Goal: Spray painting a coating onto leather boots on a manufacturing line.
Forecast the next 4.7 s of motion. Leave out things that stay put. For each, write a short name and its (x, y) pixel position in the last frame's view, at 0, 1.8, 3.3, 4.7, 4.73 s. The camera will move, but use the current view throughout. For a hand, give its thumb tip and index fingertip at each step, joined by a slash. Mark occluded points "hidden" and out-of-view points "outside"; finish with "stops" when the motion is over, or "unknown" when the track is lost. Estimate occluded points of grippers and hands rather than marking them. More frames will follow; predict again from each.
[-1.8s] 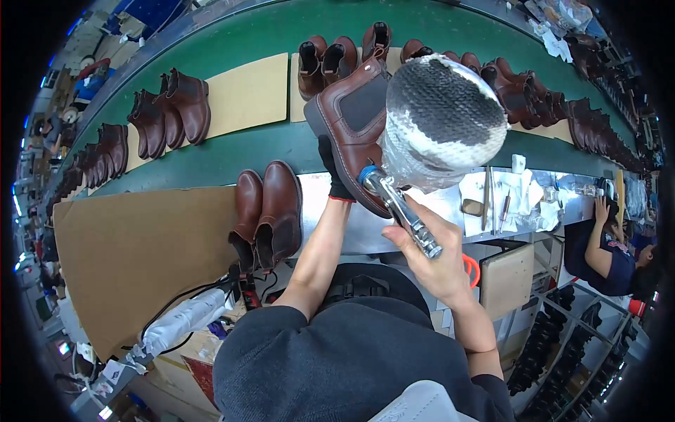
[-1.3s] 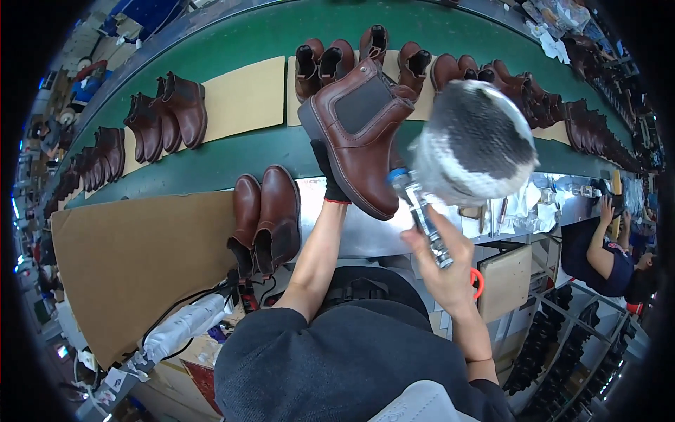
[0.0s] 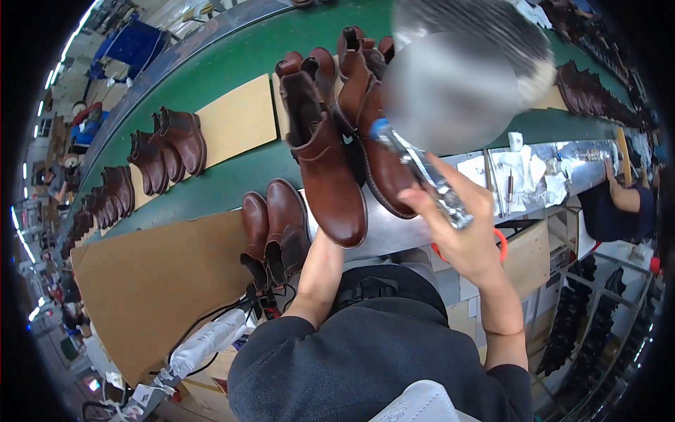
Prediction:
spray gun with wrapped cup: (432, 132) (478, 183) (469, 172) stops
pair of brown leather boots: (350, 153) (218, 122) stops
brown leather boot: (289, 66) (289, 66) (354, 207) (343, 225) (343, 225)
brown leather boot: (322, 72) (322, 72) (385, 204) (414, 215) (413, 215)
left hand: (346, 150)/(364, 122) (187, 98)/(183, 99) (371, 190)/(325, 172) (353, 184)/(334, 175) (352, 184)/(334, 175)
right hand: (405, 201)/(420, 155) (469, 201)/(472, 197) (372, 190)/(401, 176) (392, 178)/(394, 187) (392, 178)/(394, 187)

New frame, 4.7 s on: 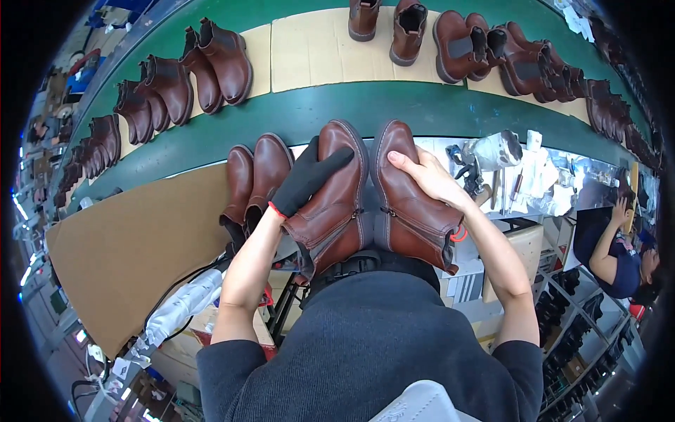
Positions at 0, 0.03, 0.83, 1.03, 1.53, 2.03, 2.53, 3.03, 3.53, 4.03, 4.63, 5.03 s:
brown leather boot: (331, 200) (331, 200) (333, 202) (335, 203) (346, 202) (349, 199) (333, 213) (282, 266) (252, 97) (170, 125) (167, 127) (177, 127)
brown leather boot: (411, 200) (411, 200) (410, 199) (411, 199) (412, 196) (402, 204) (392, 187) (392, 187) (392, 187) (395, 177) (409, 166) (408, 181)
left hand: (350, 155)/(331, 138) (349, 154)/(331, 138) (338, 146)/(329, 141) (340, 144)/(324, 139) (316, 151)/(333, 148) (333, 170)/(329, 156) (288, 208)/(295, 192) (278, 323)/(225, 279) (174, 131)/(196, 107) (132, 158)/(141, 144) (129, 159)/(139, 140) (134, 149)/(143, 137)
right hand: (394, 155)/(395, 162) (394, 155)/(395, 162) (393, 152)/(393, 168) (393, 152)/(391, 169) (415, 136)/(392, 150) (399, 164)/(407, 162) (387, 155)/(400, 124) (283, 320)/(249, 279) (398, 197)/(424, 140) (394, 187)/(413, 159) (431, 179)/(428, 155) (416, 154)/(419, 134)

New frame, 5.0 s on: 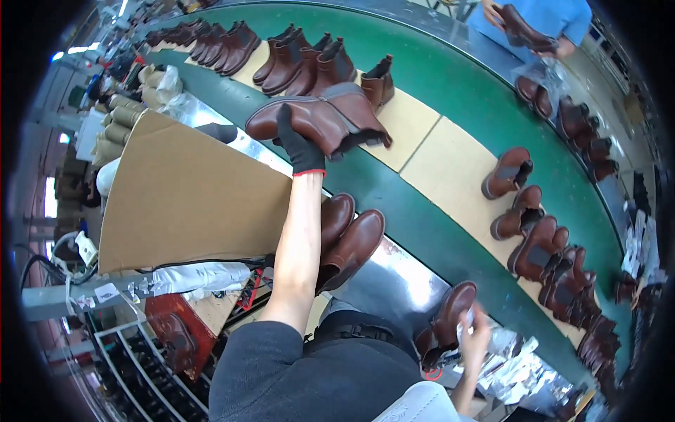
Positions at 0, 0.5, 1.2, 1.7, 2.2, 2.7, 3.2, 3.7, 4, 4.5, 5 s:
brown leather boot: (322, 121) (408, 293) (411, 314) (416, 298) (450, 247) (448, 222) (450, 237) (459, 272) (441, 273) (412, 263) (416, 280)
brown leather boot: (446, 322) (446, 322) (446, 322) (446, 322) (446, 322) (449, 323) (467, 320) (479, 298) (458, 306) (433, 300) (430, 320)
left hand: (293, 111)/(303, 106) (426, 287)/(418, 250) (432, 310)/(425, 260) (406, 274)/(429, 291) (424, 225)/(444, 230) (431, 229)/(451, 232) (436, 245)/(447, 247) (449, 311)/(458, 285) (435, 312)/(452, 279) (417, 294)/(429, 266) (410, 326)/(423, 295)
right hand: (463, 316)/(475, 303) (449, 251)/(444, 243) (455, 278)/(458, 285) (464, 280)/(460, 276) (472, 329)/(474, 322) (435, 345)/(454, 330) (492, 314)/(482, 313) (502, 274)/(493, 282) (482, 279)/(472, 281) (428, 317)/(439, 299) (429, 330)/(427, 319)

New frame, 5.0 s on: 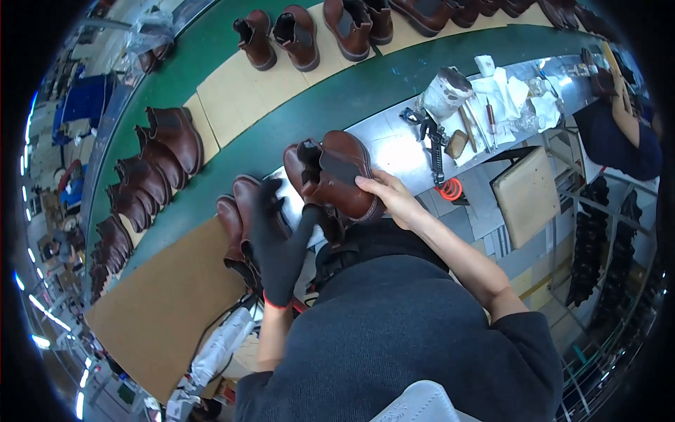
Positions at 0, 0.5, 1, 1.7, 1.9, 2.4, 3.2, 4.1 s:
brown leather boot: (344, 177) (350, 192) (335, 189) (337, 184) (334, 186) (335, 190) (310, 157) (274, 118)
small tan rubbing block: (457, 145) (458, 139) (459, 153) (384, 210) (382, 208) (380, 211) hidden hidden
left hand: (313, 211)/(286, 183) (339, 221)/(322, 198) (337, 226)/(323, 216) (355, 246)/(359, 240) (353, 244)/(365, 241) (357, 245)/(368, 239) (361, 204)/(361, 195) (306, 175)/(329, 175)
right hand: (362, 181)/(364, 173) (450, 142)/(470, 144) (457, 157)/(458, 150) (380, 215)/(371, 196) (377, 214)/(367, 194) (380, 218)/(367, 199) (434, 139)/(432, 122) (378, 130)/(377, 119)

